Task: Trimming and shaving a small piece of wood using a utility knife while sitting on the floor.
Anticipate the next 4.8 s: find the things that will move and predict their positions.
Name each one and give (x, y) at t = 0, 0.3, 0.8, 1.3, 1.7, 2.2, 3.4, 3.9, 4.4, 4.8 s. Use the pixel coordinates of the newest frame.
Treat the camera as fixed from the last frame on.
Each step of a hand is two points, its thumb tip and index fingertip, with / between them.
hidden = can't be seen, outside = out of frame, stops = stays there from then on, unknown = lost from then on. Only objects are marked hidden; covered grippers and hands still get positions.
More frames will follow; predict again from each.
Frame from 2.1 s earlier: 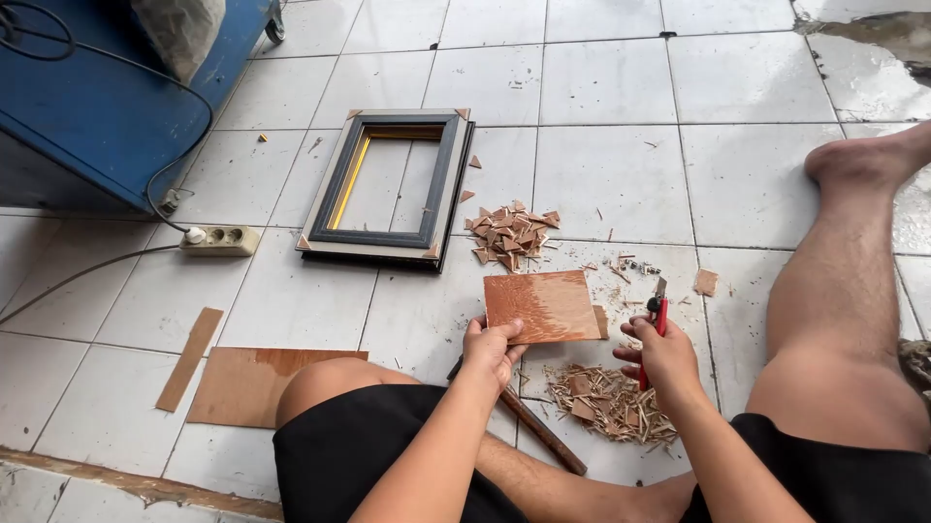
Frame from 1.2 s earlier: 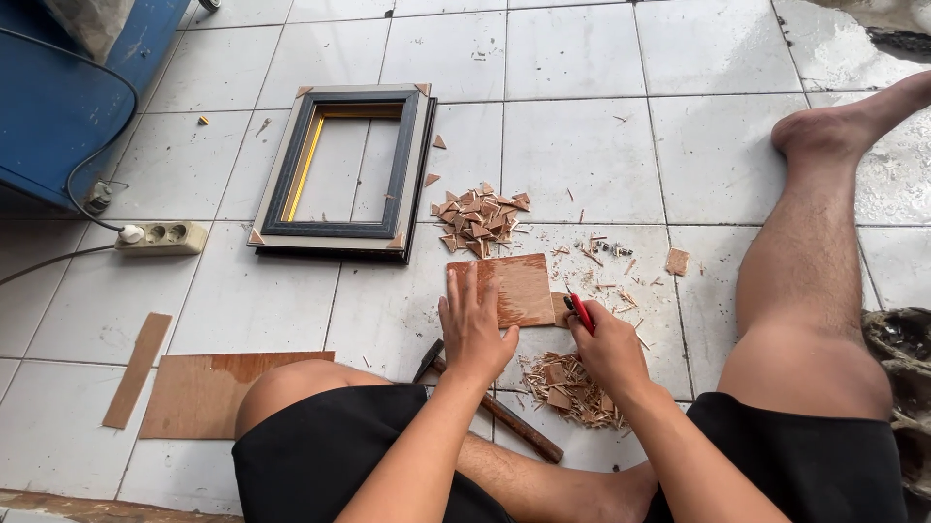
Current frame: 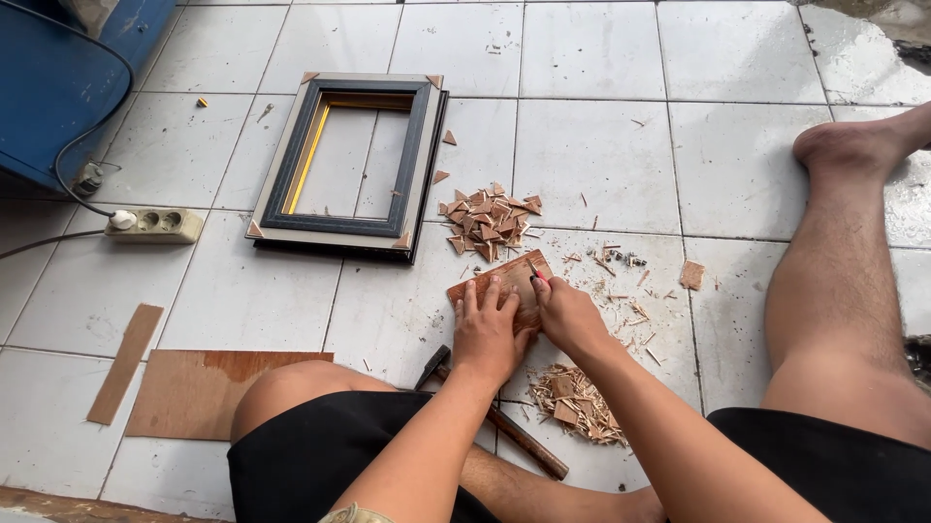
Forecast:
red utility knife: (537, 278) (532, 270) (539, 290) (562, 340) (568, 357) (585, 339) (615, 318) (694, 304) (596, 323) (583, 294)
reddish-brown plywood piece: (502, 288) (500, 287) (502, 294) (505, 301) (506, 305) (513, 306) (556, 324) (521, 305) (531, 304) (530, 302)
left hand: (527, 333)/(514, 292) (524, 333)/(513, 293) (525, 331)/(509, 293) (527, 332)/(505, 293) (529, 338)/(507, 297) (517, 350)/(500, 297) (569, 382)/(552, 310) (528, 347)/(512, 285) (541, 343)/(530, 288) (538, 336)/(524, 286)
right hand: (539, 279)/(545, 301) (530, 270)/(543, 292) (534, 292)/(551, 319) (560, 340)/(575, 368) (574, 365)/(580, 398) (574, 370)/(580, 335) (588, 338)/(607, 346) (661, 318)/(677, 297) (571, 349)/(593, 329) (582, 300)/(577, 321)

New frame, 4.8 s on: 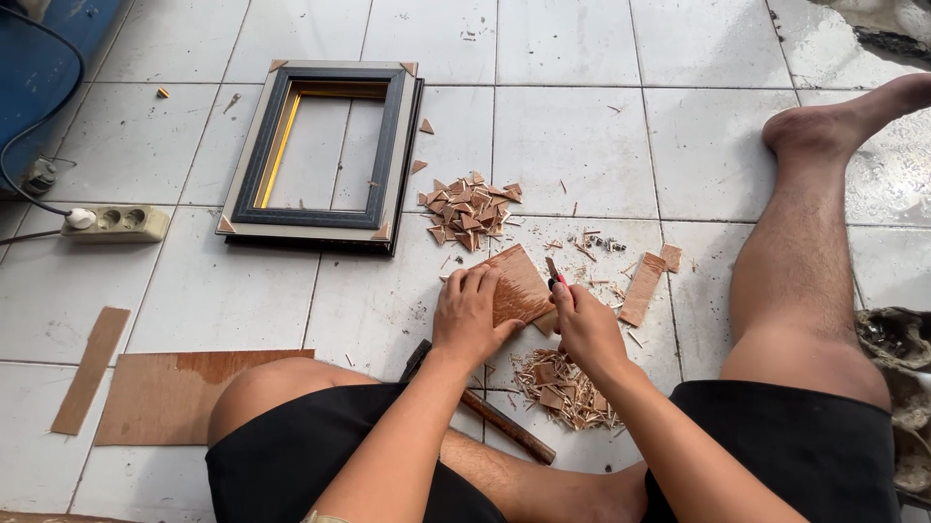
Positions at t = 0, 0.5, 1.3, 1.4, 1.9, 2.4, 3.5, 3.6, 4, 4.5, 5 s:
red utility knife: (557, 280) (509, 266) (534, 312) (539, 323) (551, 341) (600, 317) (600, 293) (602, 291) (604, 294) (672, 285) (625, 300)
reddish-brown plywood piece: (506, 289) (486, 284) (494, 291) (492, 290) (498, 295) (500, 291) (549, 305) (548, 310) (532, 312) (519, 293) (520, 287)
brown plywood strip: hidden hidden hidden hidden hidden hidden hidden hidden (580, 275) (642, 274) (644, 287)
left hand: (515, 322)/(499, 274) (506, 325)/(491, 281) (509, 323)/(487, 281) (510, 323)/(487, 281) (514, 325)/(489, 282) (506, 332)/(489, 273) (536, 360)/(545, 282) (536, 361)/(545, 287) (540, 357)/(535, 297) (532, 334)/(518, 271) (535, 326)/(514, 269)
right hand: (557, 285)/(551, 307) (506, 266)/(524, 291) (528, 312)/(548, 338) (534, 322)/(555, 350) (553, 344)/(567, 377) (581, 326)/(589, 350) (589, 315)/(600, 318) (591, 317)/(595, 325) (582, 306)/(588, 325) (656, 291)/(657, 288) (609, 302)/(600, 309)

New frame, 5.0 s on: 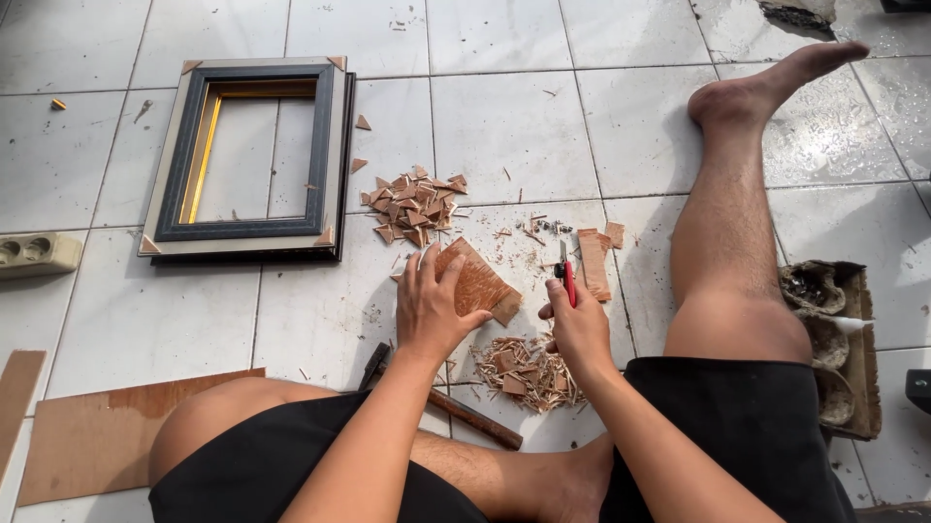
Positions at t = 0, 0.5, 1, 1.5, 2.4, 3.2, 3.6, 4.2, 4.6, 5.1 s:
red utility knife: (567, 280) (474, 261) (458, 257) (483, 294) (502, 346) (529, 262) (530, 269) (515, 287) (600, 255) (569, 261)
reddish-brown plywood piece: (468, 279) (451, 278) (442, 277) (453, 282) (449, 290) (451, 275) (473, 270) (450, 294) (422, 304) (460, 270)
brown plywood strip: hidden hidden hidden hidden hidden hidden hidden (492, 276) (577, 253) (585, 249)
left hand: (486, 315)/(461, 261) (468, 317)/(455, 276) (467, 316)/(447, 281) (464, 316)/(444, 289) (465, 320)/(441, 296) (457, 316)/(429, 262) (486, 317)/(419, 238) (466, 325)/(455, 323) (434, 322)/(423, 309) (462, 282)/(445, 277)
right hand: (553, 283)/(546, 291) (472, 271)/(487, 288) (454, 261)/(475, 283) (479, 301)/(503, 324) (507, 333)/(500, 364) (507, 273)/(514, 269) (509, 276)/(515, 278) (494, 310)/(511, 314) (578, 265)/(579, 275) (552, 269)/(549, 273)

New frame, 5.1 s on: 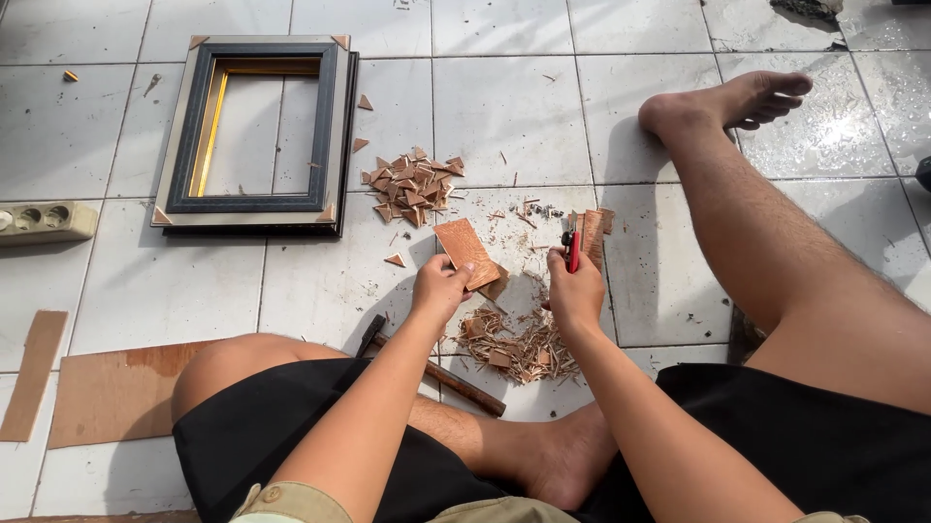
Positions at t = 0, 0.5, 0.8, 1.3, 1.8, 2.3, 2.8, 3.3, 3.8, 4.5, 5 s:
red utility knife: (573, 248) (502, 250) (471, 244) (465, 244) (485, 284) (501, 314) (518, 297) (516, 262) (613, 254) (631, 234) (476, 254)
reddish-brown plywood piece: (467, 254) (469, 257) (465, 256) (461, 255) (464, 261) (457, 272) (455, 263) (460, 251) (453, 256) (468, 257) (468, 257)
reddish-brown plywood strip: hidden hidden hidden hidden hidden (481, 263) (481, 263) (496, 240) (587, 234) hidden hidden
stack of plywood strips: hidden hidden hidden hidden hidden hidden hidden hidden hidden (605, 224) (440, 245)
left hand: (468, 265)/(453, 260) (460, 296)/(451, 255) (446, 295)/(452, 258) (467, 295)/(452, 259) (459, 294)/(446, 260) (463, 298)/(448, 264) (461, 293)/(446, 256) (460, 289)/(463, 261) (469, 282)/(454, 262) (430, 282)/(421, 257) (442, 245)/(455, 245)
right hand: (556, 255)/(553, 259) (503, 257)/(500, 277) (468, 246)/(480, 264) (454, 245)/(477, 266) (480, 285)/(504, 314) (503, 318)/(520, 346) (504, 313)/(520, 330) (495, 279)/(514, 286) (573, 267)/(610, 268) (602, 251)/(617, 249) (456, 271)/(455, 264)

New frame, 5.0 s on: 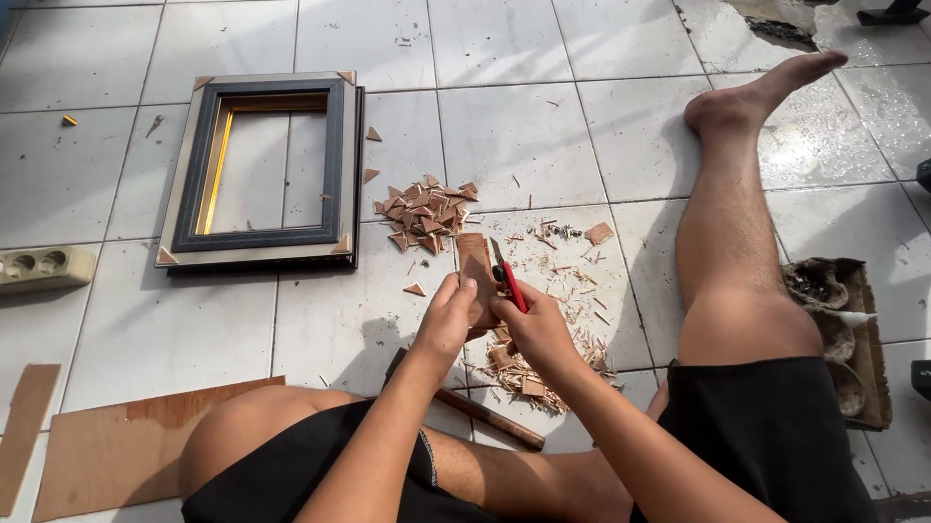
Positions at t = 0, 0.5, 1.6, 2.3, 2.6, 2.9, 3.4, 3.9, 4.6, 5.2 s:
red utility knife: (511, 283) (543, 292) (501, 294) (515, 284) (502, 294) (492, 299) (505, 328) (548, 292) (518, 280) (502, 291)
reddish-brown plywood piece: (502, 286) (502, 286) (464, 289) (476, 291) (476, 293) (482, 292) (479, 293) (476, 296) (472, 294) (473, 283)
stack of plywood strips: (476, 276) (364, 272) (322, 304) stops
left hand: (478, 276)/(486, 275) (361, 296)/(357, 291) (475, 325)/(465, 294) (460, 312)/(476, 299) (466, 315)/(475, 301) (473, 309)/(474, 304) (468, 308)/(468, 307) (472, 307)/(467, 279) (468, 305)/(476, 301) (478, 292)/(477, 281)
right hand: (491, 302)/(488, 295) (519, 327)/(552, 288) (503, 332)/(500, 284) (506, 292)/(517, 284) (500, 298)/(506, 316) (495, 305)/(508, 326) (508, 334)/(522, 360) (539, 310)/(546, 325) (493, 302)/(498, 300) (493, 333)/(513, 295)

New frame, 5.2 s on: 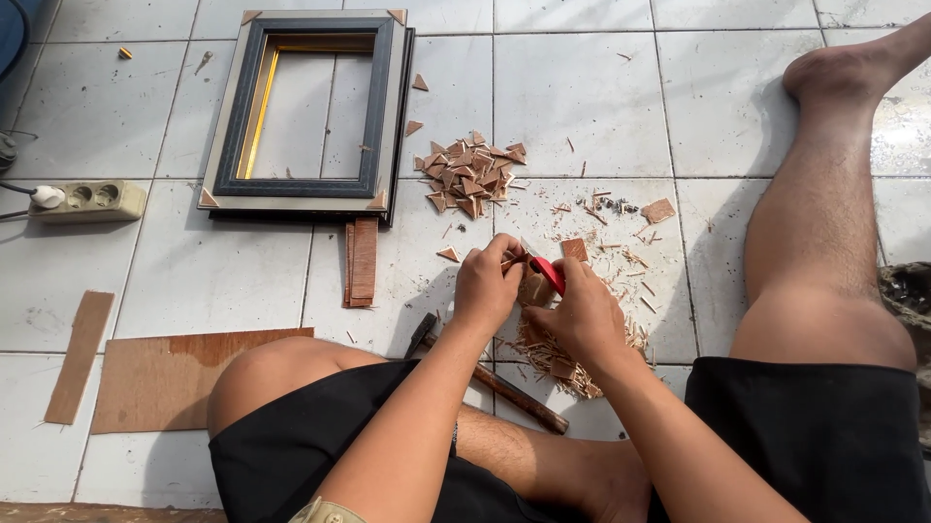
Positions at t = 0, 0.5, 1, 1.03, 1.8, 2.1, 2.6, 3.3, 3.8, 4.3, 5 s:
red utility knife: (545, 270) (555, 264) (534, 276) (534, 276) (533, 275) (537, 288) (562, 320) (570, 268) (604, 234) (553, 267) (531, 279)
reddish-brown plywood piece: (515, 260) (521, 268) (520, 271) (520, 271) (520, 268) (521, 269) (517, 269) (528, 285) (506, 281) (521, 274) (521, 269)
left hand: (519, 269)/(519, 258) (509, 286)/(510, 271) (512, 286)/(511, 278) (511, 286)/(511, 278) (511, 283)/(511, 275) (510, 284)/(506, 277) (509, 287)/(504, 277) (530, 290)/(535, 289) (508, 284)/(506, 262) (524, 290)/(517, 270) (510, 285)/(511, 279)
right hand: (531, 315)/(557, 276) (542, 282)/(556, 263) (538, 283)/(548, 305) (537, 282)/(547, 305) (532, 280)/(547, 308) (535, 292)/(552, 323) (564, 328)/(574, 363) (547, 291)/(555, 284) (592, 254)/(589, 239) (540, 303)/(551, 270) (533, 288)/(539, 304)

